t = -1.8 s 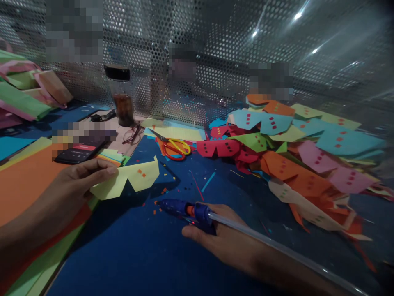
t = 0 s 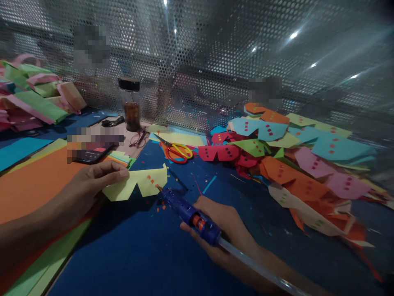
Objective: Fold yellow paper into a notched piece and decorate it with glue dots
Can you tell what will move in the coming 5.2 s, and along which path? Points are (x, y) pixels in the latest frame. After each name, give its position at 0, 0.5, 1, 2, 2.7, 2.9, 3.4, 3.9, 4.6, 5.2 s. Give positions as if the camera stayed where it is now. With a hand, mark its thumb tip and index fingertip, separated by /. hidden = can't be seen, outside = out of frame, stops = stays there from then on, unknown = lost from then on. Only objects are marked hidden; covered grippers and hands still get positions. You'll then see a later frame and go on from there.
yellow notched paper glasses: (136, 182) (136, 182) (136, 183) (136, 184) (137, 184) (137, 184) (138, 188) stops
blue hot glue gun: (192, 217) (190, 219) (190, 220) (188, 222) (193, 218) (200, 202) (204, 215) (195, 226) (196, 226) (193, 228)
right hand: (188, 222)/(196, 229) (188, 225)/(190, 221) (185, 226)/(189, 222) (192, 225)/(191, 225) (186, 224)/(191, 222) (187, 212)/(195, 217) (189, 227)/(195, 227) (183, 240)/(199, 248) (185, 241)/(199, 248) (183, 244)/(197, 249)

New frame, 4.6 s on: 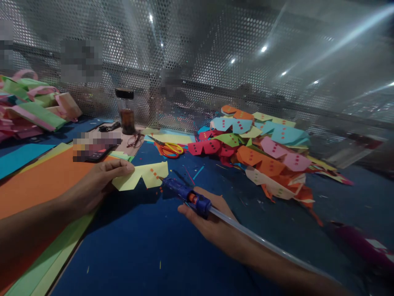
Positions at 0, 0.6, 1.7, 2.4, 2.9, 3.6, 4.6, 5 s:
yellow notched paper glasses: (141, 175) (141, 176) (140, 175) (144, 182) (158, 199) (170, 199) (164, 184) (165, 179)
blue hot glue gun: (188, 196) (186, 197) (187, 196) (202, 183) (207, 174) (213, 173) (208, 182) (185, 202)
left hand: (137, 167)/(134, 171) (138, 168)/(134, 172) (136, 167)/(134, 172) (139, 170)/(135, 175) (155, 185)/(149, 188) (153, 184)/(153, 185) (146, 178)/(144, 181) (145, 176)/(145, 178)
right hand: (181, 205)/(192, 211) (179, 208)/(189, 212) (180, 206)/(192, 212) (188, 192)/(190, 196) (187, 185)/(190, 189) (196, 184)/(196, 188) (191, 189)/(191, 190) (175, 213)/(185, 216)

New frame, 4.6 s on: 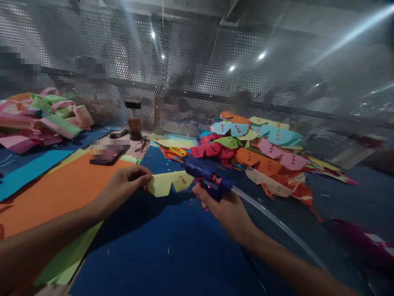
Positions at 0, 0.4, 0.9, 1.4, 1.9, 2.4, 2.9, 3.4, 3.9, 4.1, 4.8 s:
blue hot glue gun: (209, 178) (189, 196) (186, 199) stops
right hand: (194, 184)/(194, 187) (181, 205)/(190, 209) (180, 208)/(192, 215) (179, 208)/(188, 213) (180, 210)/(189, 212) (180, 209)/(189, 213) (181, 209)/(189, 213) (182, 210)/(189, 212) (185, 211)/(189, 212) stops

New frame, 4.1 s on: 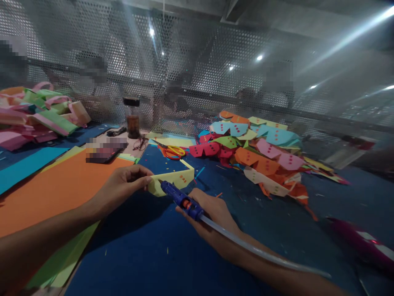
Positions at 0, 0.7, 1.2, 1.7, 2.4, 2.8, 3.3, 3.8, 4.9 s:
yellow notched paper glasses: (171, 179) (171, 179) (171, 179) (170, 177) (157, 159) (155, 158) (157, 160) (157, 160) (169, 174)
blue hot glue gun: (183, 201) (183, 201) (183, 201) (188, 195) (195, 184) (188, 187) (187, 188) (187, 188) (188, 193)
left hand: (154, 178)/(154, 180) (155, 177)/(154, 180) (154, 177)/(154, 180) (155, 175)/(153, 178) (142, 161)/(141, 163) (140, 160)/(139, 162) (141, 160)/(140, 162) (142, 161)/(140, 162) (154, 175)/(153, 176)
right hand: (184, 211)/(188, 211) (185, 211)/(189, 211) (185, 210)/(190, 211) (180, 202)/(189, 208) (185, 191)/(188, 193) (183, 197)/(188, 201) (181, 198)/(187, 200) (182, 197)/(186, 198) (179, 201)/(183, 203)

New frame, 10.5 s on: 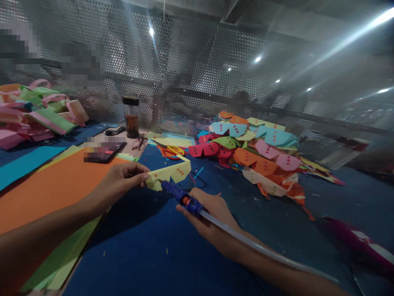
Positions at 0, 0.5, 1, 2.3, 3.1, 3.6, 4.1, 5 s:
yellow notched paper glasses: (169, 174) (168, 172) (164, 167) (159, 162) (163, 169) (160, 163) stops
blue hot glue gun: (183, 198) (190, 193) (196, 183) (188, 189) (191, 187) (185, 192) (182, 197) (183, 196)
left hand: (153, 175)/(151, 177) (153, 174)/(151, 176) (150, 169)/(147, 171) (144, 164)/(142, 164) (149, 170)/(147, 170) (145, 165)/(143, 166) stops
right hand: (181, 207)/(191, 211) (181, 200)/(190, 206) (185, 193)/(187, 194) (183, 200)/(186, 198) (182, 198)/(183, 192) (179, 202)/(180, 197) (177, 207)/(181, 204) (178, 206)/(182, 207)

